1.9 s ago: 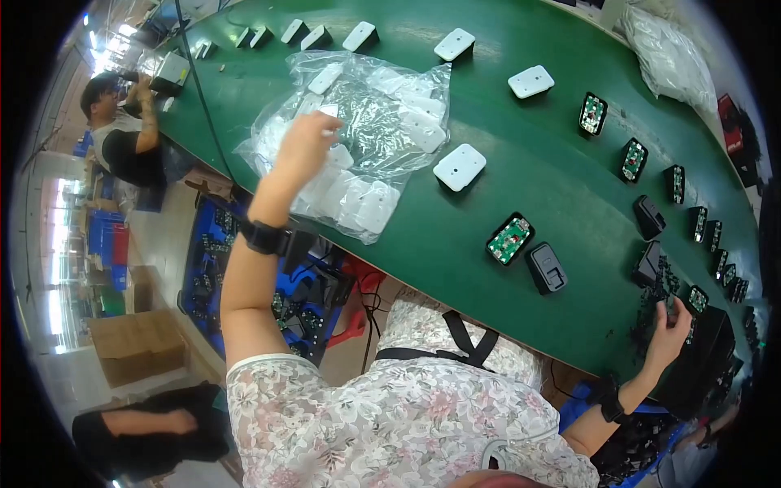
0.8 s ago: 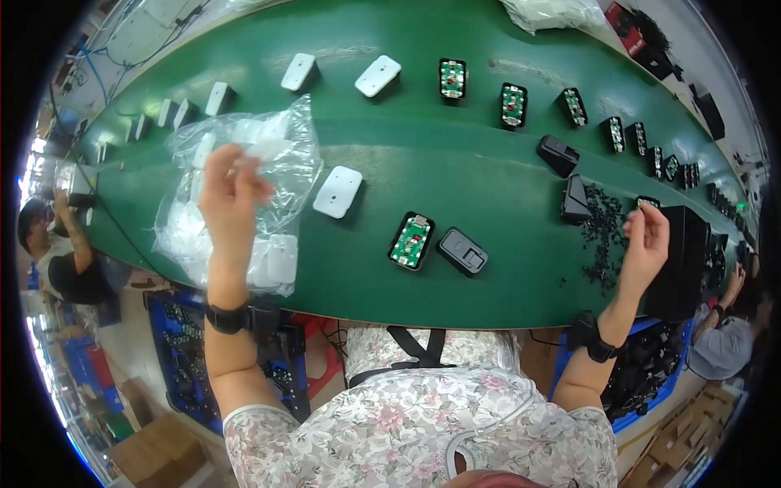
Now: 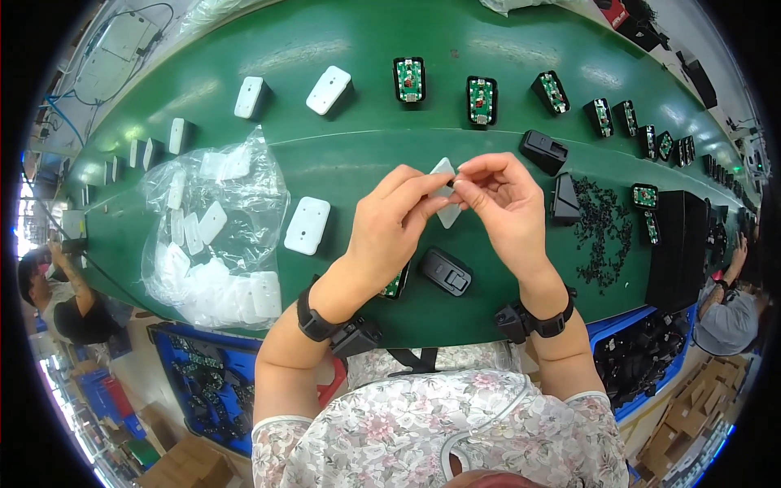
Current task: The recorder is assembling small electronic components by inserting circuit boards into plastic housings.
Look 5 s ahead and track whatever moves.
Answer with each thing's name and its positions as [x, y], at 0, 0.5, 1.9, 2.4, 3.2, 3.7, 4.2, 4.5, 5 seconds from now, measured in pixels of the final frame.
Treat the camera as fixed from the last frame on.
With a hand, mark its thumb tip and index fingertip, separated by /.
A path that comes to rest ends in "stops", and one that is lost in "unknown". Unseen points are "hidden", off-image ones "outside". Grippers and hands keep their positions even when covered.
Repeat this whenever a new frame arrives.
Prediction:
white plastic cover: [445, 192] [438, 188] [455, 193] [456, 204] [450, 181] [454, 185] [466, 199] [469, 216] [412, 174]
small black button piece: [453, 182] [442, 197] [454, 203] [453, 199] [452, 194] [456, 202] [465, 212] [438, 193] [407, 172]
left hand: [431, 192]/[444, 177] [423, 196]/[418, 152] [443, 199]/[445, 201] [453, 212]/[450, 210] [440, 199]/[441, 199] [449, 205]/[447, 205] [456, 214]/[456, 209] [460, 220]/[459, 218] [386, 165]/[385, 161]
right hand: [459, 185]/[463, 171] [454, 205]/[459, 197] [466, 199]/[485, 176] [461, 212]/[474, 202] [466, 200]/[479, 189] [461, 201]/[472, 196] [472, 216]/[499, 185] [472, 228]/[481, 213] [440, 123]/[424, 96]

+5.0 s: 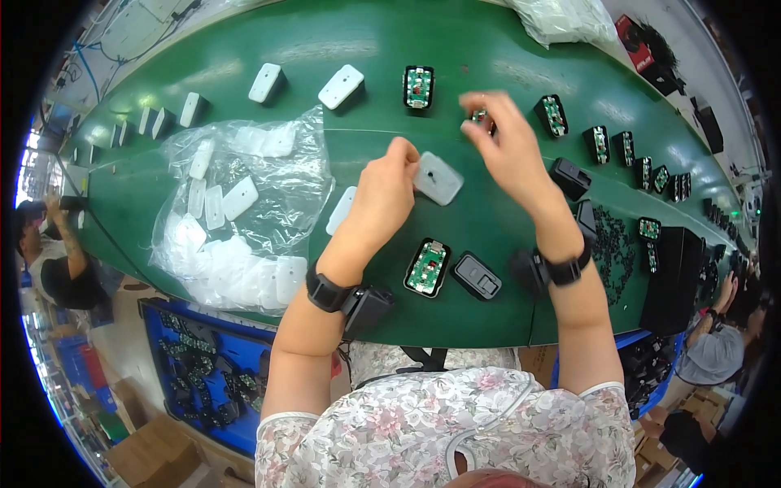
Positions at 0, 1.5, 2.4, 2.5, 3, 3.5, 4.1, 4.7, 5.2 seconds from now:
white plastic cover: [436, 178] [436, 192] [436, 192] [436, 192] [436, 192] [442, 179] hidden hidden [364, 63]
black housing with circuit board: [419, 88] [500, 227] [511, 262] [515, 278] [509, 232] [519, 216] [466, 196] [479, 189] [373, 77]
left hand: [415, 165]/[415, 161] [497, 253]/[511, 185] [503, 293]/[518, 212] [507, 311]/[522, 227] [456, 188]/[471, 199] [435, 203]/[429, 168] [412, 208]/[459, 178] [445, 211]/[460, 169] [344, 66]/[345, 75]
right hand: [469, 133]/[459, 107] [515, 227]/[526, 222] [514, 263]/[530, 250] [511, 269]/[536, 229] [522, 257]/[495, 183] [527, 227]/[532, 195] [475, 212]/[474, 181] [478, 195]/[474, 168] [658, 184]/[661, 173]

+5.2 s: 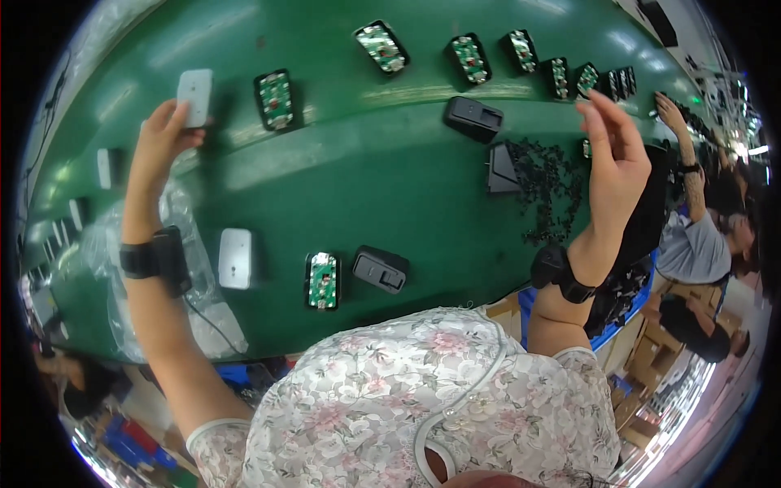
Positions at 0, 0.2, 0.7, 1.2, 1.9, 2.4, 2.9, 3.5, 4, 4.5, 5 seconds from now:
white plastic cover: [194, 98] [192, 109] [177, 129] stops
white plastic cover: [162, 268] [162, 268] [162, 268] [153, 261] [346, 190] [340, 192] [349, 175] [343, 197] [358, 206] [309, 200] [301, 191]
black housing with circuit board: [207, 106] [205, 117] [192, 131] stops
black housing with circuit board: [275, 99] [275, 99] [275, 99] [275, 99] [275, 99] [275, 99] [275, 99] [275, 99] [275, 99] [275, 99] [265, 112]
small black button piece: hidden hidden hidden hidden [349, 181] [344, 189] [347, 185] hidden hidden [308, 195] [322, 178]
left hand: [185, 101]/[195, 102] [184, 108]/[192, 118] [113, 206]/[118, 205] [165, 253]/[158, 254] [337, 190]/[342, 172] [333, 198]/[329, 172] [343, 199]/[342, 190] [332, 210]/[332, 208] [344, 211]/[351, 206] [290, 196]/[293, 187] [310, 180]/[285, 170]
right hand: [582, 111]/[586, 95] [544, 177]/[554, 150] [547, 163]/[546, 155] [554, 159]/[550, 147] [361, 182]/[361, 151] [364, 191]/[364, 185] [359, 186]/[364, 184] [351, 200]/[370, 171] [367, 211]/[371, 197] [313, 154]/[317, 136] [264, 100]/[266, 72]

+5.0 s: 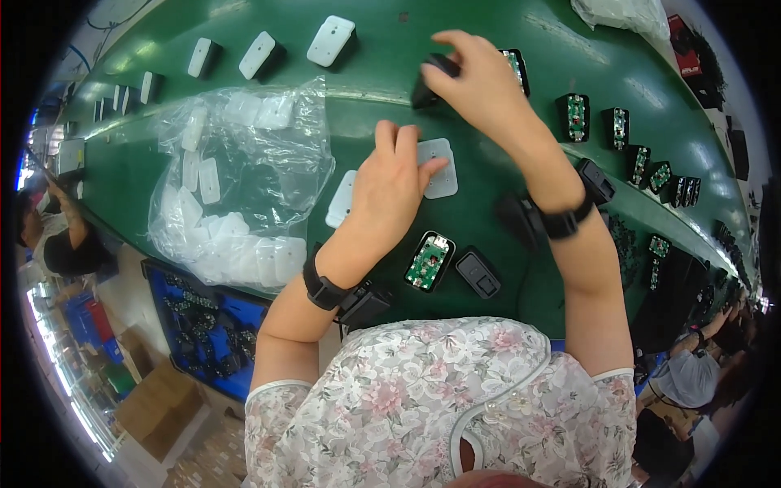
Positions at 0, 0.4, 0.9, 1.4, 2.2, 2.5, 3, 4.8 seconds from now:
white plastic cover: [436, 168] [468, 164] hidden hidden [409, 47] [367, 45] stops
white plastic cover: [190, 170] [190, 170] [190, 170] [190, 170] [190, 170] [190, 170] [190, 170] [479, 191]
black housing with circuit board: [433, 81] [529, 198] [462, 176] [462, 165] [420, 63] [388, 58] stops
small black button piece: [449, 166] [463, 160] hidden hidden hidden hidden hidden hidden
left hand: [436, 162]/[417, 141] [444, 178]/[452, 139] [404, 186]/[450, 153] [423, 200]/[451, 157] [372, 39]/[363, 52] [345, 30]/[331, 36] [181, 166]/[179, 166] [476, 185]/[477, 177]
right hand: [429, 69]/[437, 45] [535, 211]/[542, 182] [484, 180]/[470, 158] [487, 178]/[464, 158] [586, 259]/[613, 239] [599, 238]/[608, 240] [630, 243]/[632, 243] [520, 185]/[513, 166]

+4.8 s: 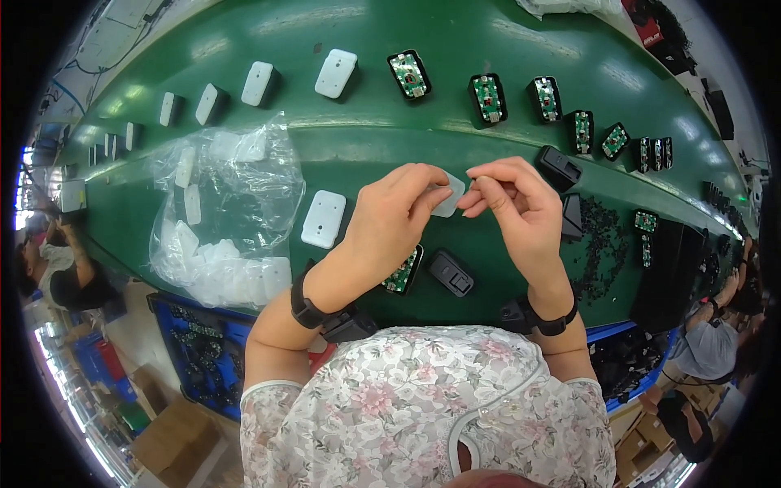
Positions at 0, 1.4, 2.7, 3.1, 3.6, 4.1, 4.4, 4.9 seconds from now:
white plastic cover: [447, 194] [464, 184] [467, 201] [414, 177] [387, 169] stops
black housing with circuit board: [409, 74] [409, 74] [409, 74] [409, 74] [377, 81] [393, 188] [402, 196] [402, 221]
small black button piece: [471, 184] [466, 184] [452, 203] [406, 174] [392, 174] hidden hidden hidden
left hand: [441, 189]/[440, 180] [449, 191]/[461, 178] [447, 205]/[445, 200] [389, 165]/[391, 158] [370, 152]/[364, 127] [352, 183]/[376, 142] [410, 215]/[392, 146] [408, 246]/[392, 171]
right hand: [482, 182]/[472, 164] [478, 191]/[481, 185] [463, 208]/[475, 197] [444, 159]/[436, 136] [395, 95]/[375, 62] [408, 200]/[419, 189] [426, 209]/[439, 197] [421, 232]/[430, 215]

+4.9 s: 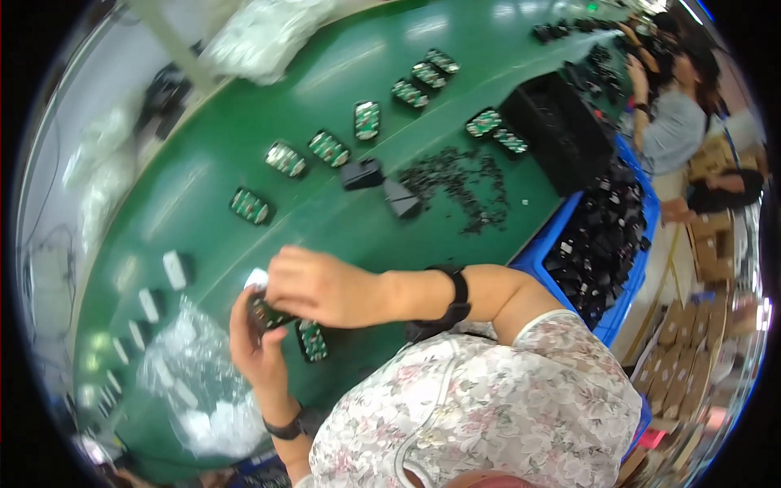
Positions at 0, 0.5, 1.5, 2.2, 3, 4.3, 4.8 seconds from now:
white plastic cover: [256, 279] [256, 279] [272, 274] [227, 263] [193, 252] hidden hidden
white plastic cover: [185, 393] [185, 393] [185, 393] [185, 393] hidden [198, 387] [256, 299]
black housing with circuit board: [270, 312] [282, 308] [271, 262] [267, 275] [206, 253] hidden hidden
left hand: [282, 325]/[249, 287] [250, 304]/[273, 272] [268, 292]/[247, 256] [277, 300]/[267, 263] [188, 253]/[199, 261] [198, 377]/[185, 374] [265, 293]/[261, 284]
right hand: [287, 309]/[279, 297] [306, 306]/[257, 281] [303, 257]/[277, 239] [297, 273]/[269, 259] [459, 167]/[455, 141] [378, 188]/[368, 181] [284, 239]/[277, 235]

